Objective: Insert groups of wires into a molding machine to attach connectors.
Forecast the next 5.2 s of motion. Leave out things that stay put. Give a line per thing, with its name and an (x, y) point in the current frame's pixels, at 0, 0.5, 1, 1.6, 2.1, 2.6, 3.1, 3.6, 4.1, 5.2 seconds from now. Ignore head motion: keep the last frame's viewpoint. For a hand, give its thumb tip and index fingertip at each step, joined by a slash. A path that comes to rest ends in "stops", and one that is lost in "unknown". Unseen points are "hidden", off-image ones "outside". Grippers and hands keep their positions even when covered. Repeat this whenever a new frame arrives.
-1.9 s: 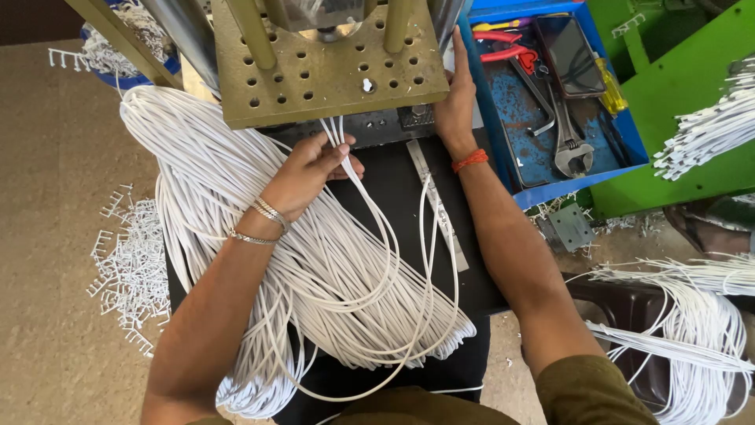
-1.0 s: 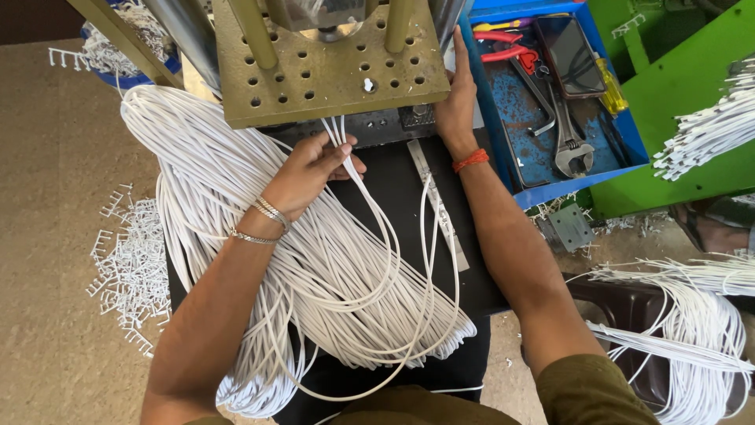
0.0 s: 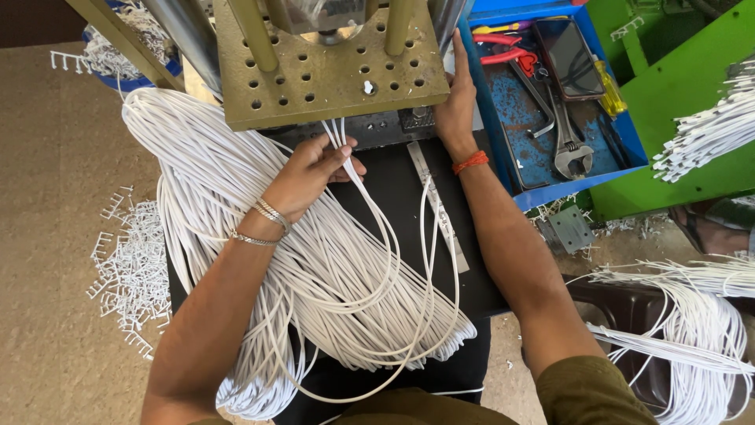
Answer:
left hand: (348, 148)/(355, 150) (348, 148)/(355, 150) (348, 149)/(355, 151) (348, 148)/(354, 150) (346, 150)/(355, 150) (346, 151)/(356, 151) (349, 154)/(359, 154) (351, 150)/(360, 156) (348, 150)/(357, 159) (321, 129)/(333, 137)
right hand: (425, 77)/(460, 29) (425, 76)/(460, 29) (427, 77)/(461, 28) (432, 74)/(461, 29) (433, 72)/(462, 30) (431, 75)/(456, 32) (427, 80)/(455, 40) (432, 86)/(456, 45) (403, 103)/(401, 87) (400, 101)/(406, 117)

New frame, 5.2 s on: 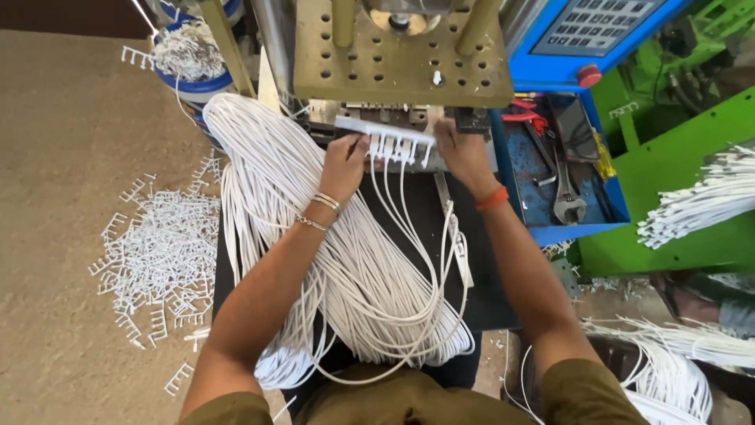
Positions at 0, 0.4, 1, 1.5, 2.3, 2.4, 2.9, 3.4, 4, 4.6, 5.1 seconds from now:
slotted metal fixture bar: (387, 130) (429, 158) (390, 192) (392, 176) (405, 170) (405, 175) (406, 176) (414, 167) (497, 201) (478, 219) (478, 219)
slotted metal fixture bar: (454, 230) (454, 230) (454, 230) (454, 230) (454, 230) (454, 230) (454, 230) (454, 230) (454, 230) (456, 216) (408, 133)
group of three white cables: (415, 240) (431, 258) (421, 271) (420, 268) (424, 272) (424, 268) (421, 265) (420, 265) (159, 370) hidden hidden
group of three white cables: (440, 297) (440, 297) (440, 297) (440, 297) (440, 297) (440, 297) (440, 297) (440, 297) (440, 297) (445, 286) (417, 250)
white comb-shaped plastic runner: (399, 149) (421, 172) (402, 203) (399, 192) (398, 178) (398, 187) (360, 188) hidden hidden hidden hidden
left hand: (369, 137)/(376, 147) (266, 218)/(279, 190) (372, 206)/(374, 185) (381, 196)/(370, 208) (419, 206)/(423, 196) (402, 200)/(403, 191) (344, 207)/(345, 204) (343, 221)/(357, 210) (114, 341)/(118, 362) (451, 307)/(457, 286) (410, 229)/(430, 250)
right hand: (439, 125)/(441, 140) (464, 155)/(468, 182) (435, 173)/(446, 201) (442, 166)/(447, 197) (432, 170)/(435, 203) (437, 170)/(431, 201) (438, 168)/(446, 190) (434, 186)/(456, 209) (503, 217)/(522, 239) (478, 254)/(486, 241) (456, 148)/(460, 141)

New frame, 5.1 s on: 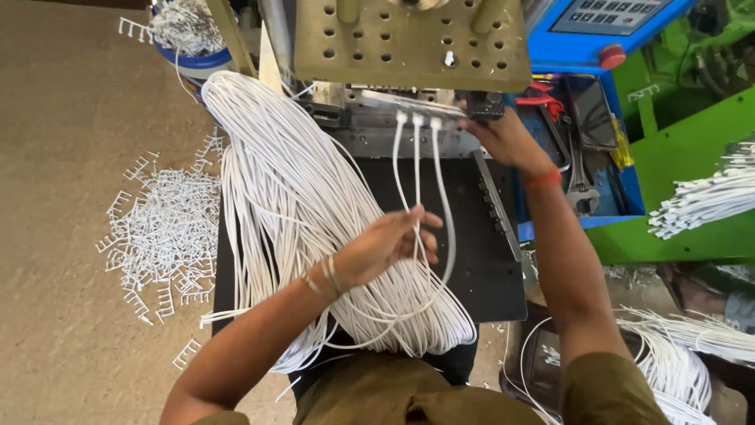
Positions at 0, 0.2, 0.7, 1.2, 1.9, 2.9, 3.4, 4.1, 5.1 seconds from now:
slotted metal fixture bar: (498, 204) (498, 204) (498, 204) hidden hidden (492, 179) (492, 201) (489, 194) (489, 194)
group of three white cables: (421, 230) (415, 202) (406, 191) stops
left hand: (416, 207)/(437, 229) (408, 154)/(416, 181) (397, 124)/(388, 163) (368, 97)/(361, 93) (386, 104)/(378, 83) (357, 46)/(360, 44) (305, 305)/(329, 305) (315, 315)/(313, 301) (359, 345)/(352, 344)
right hand: (463, 124)/(467, 117) (426, 90)/(432, 84) (425, 77)/(419, 58) (401, 79)/(404, 62) (409, 77)/(408, 68) (500, 216)/(500, 203) (486, 270)/(489, 254) (478, 296)/(471, 262) (473, 293)/(471, 262)

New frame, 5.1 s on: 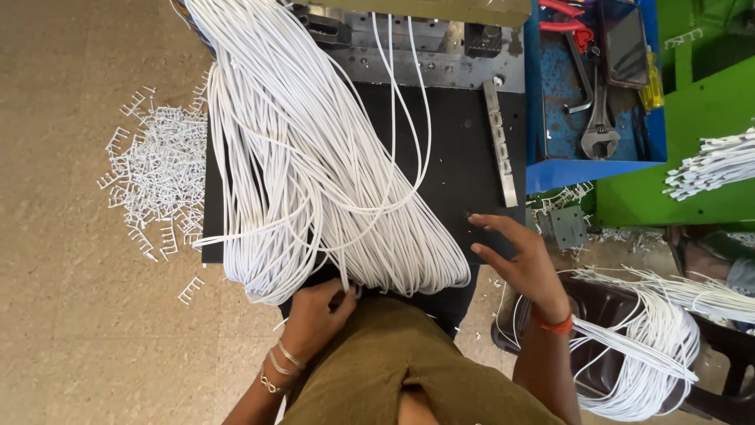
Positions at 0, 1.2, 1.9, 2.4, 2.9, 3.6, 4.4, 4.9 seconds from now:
slotted metal fixture bar: (499, 144) (499, 144) (499, 144) (499, 144) (499, 144) (499, 144) (499, 144) (509, 128)
group of three white cables: (343, 272) (353, 270) (357, 270) (362, 287) (370, 283) (472, 283) (490, 258) (481, 241)
left hand: (353, 293)/(346, 292) (360, 270)/(359, 279) (362, 261)/(366, 268) (360, 281)/(364, 277) (369, 271)/(377, 274) (456, 287)/(453, 258) (434, 275)/(422, 276) (496, 116)/(503, 118)
right hand: (471, 248)/(473, 217) (373, 250)/(388, 244) (383, 259)/(382, 253) (382, 319)/(376, 287) (394, 341)/(383, 278) (507, 297)/(494, 285) (558, 191)/(537, 187) (520, 180)/(507, 168)

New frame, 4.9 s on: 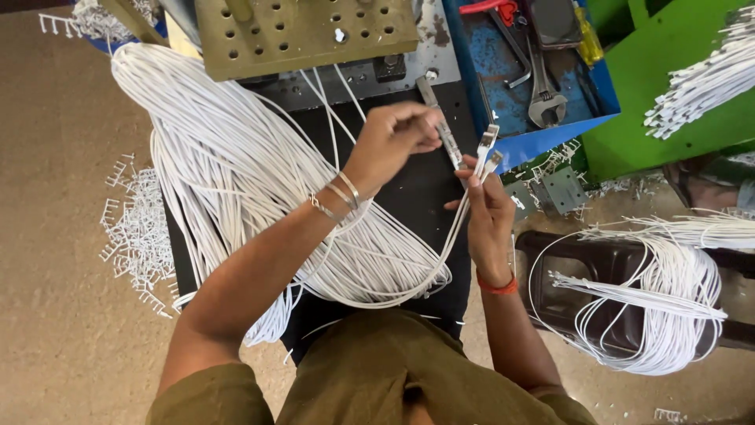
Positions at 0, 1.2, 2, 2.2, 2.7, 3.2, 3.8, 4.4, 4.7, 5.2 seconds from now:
slotted metal fixture bar: (445, 132) (455, 137) (449, 138) (452, 139) (451, 142) (450, 147) (449, 148) (442, 137) (443, 148) (427, 165)
group of three white cables: (342, 132) (342, 132) (342, 132) (342, 132) (342, 132) (342, 132) (342, 132) (342, 132) (342, 132) (355, 173)
group of three white cables: (449, 246) (449, 245) (420, 255) (421, 255) (404, 232) (401, 233) (400, 231) (400, 233) (403, 228) (415, 238)
left hand: (431, 122)/(441, 120) (439, 100)/(432, 105) (445, 107)/(443, 111) (453, 117)/(446, 121) (458, 117)/(455, 117) (456, 132)/(453, 134) (451, 133)/(448, 136) (454, 145)/(450, 146) (453, 153)/(446, 144) (323, 91)/(313, 81)
right hand: (474, 177)/(461, 167) (480, 177)/(462, 174) (479, 176)/(462, 165) (480, 176)/(455, 172) (483, 177)/(450, 175) (475, 177)/(451, 177) (455, 182)/(447, 179) (458, 181)/(455, 172) (449, 174)/(460, 154) (439, 173)/(431, 163)

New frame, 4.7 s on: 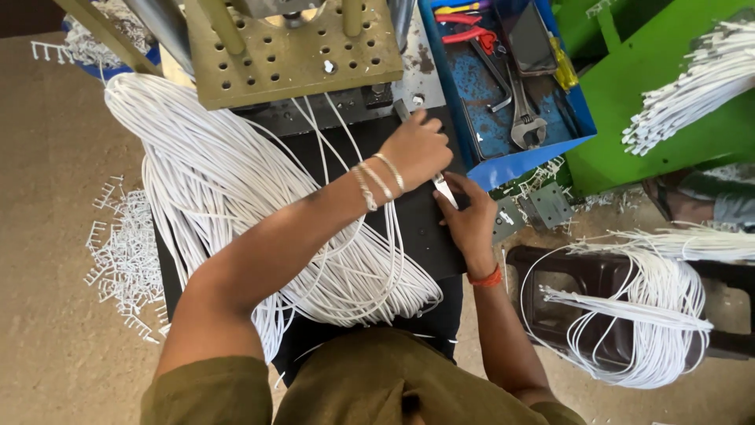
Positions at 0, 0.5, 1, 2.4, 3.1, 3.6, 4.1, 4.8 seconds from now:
slotted metal fixture bar: (431, 168) (416, 184) (416, 184) (416, 184) (416, 184) (416, 184) (423, 179) (334, 72)
slotted metal fixture bar: hidden hidden hidden (310, 134) (262, 170) (406, 176) (400, 204) (400, 204)
group of three white cables: (354, 231) (326, 200) (301, 192) (295, 269) (162, 404) hidden hidden hidden
group of three white cables: (394, 248) (407, 257) (407, 257) (407, 257) (407, 257) (407, 257) (412, 260) (364, 201)
left hand: (440, 173)/(433, 165) (311, 118)/(301, 108) (323, 120)/(335, 116) (309, 166)/(308, 166) (260, 274)/(274, 289) (89, 380)/(102, 388) (390, 267)/(391, 232) (338, 181)/(361, 203)
right hand: (437, 194)/(447, 174) (427, 194)/(419, 183) (387, 78)/(379, 55) (365, 93)/(394, 114) (348, 150)/(374, 163) (452, 176)/(468, 183) (438, 229)/(450, 209) (379, 79)/(375, 73)

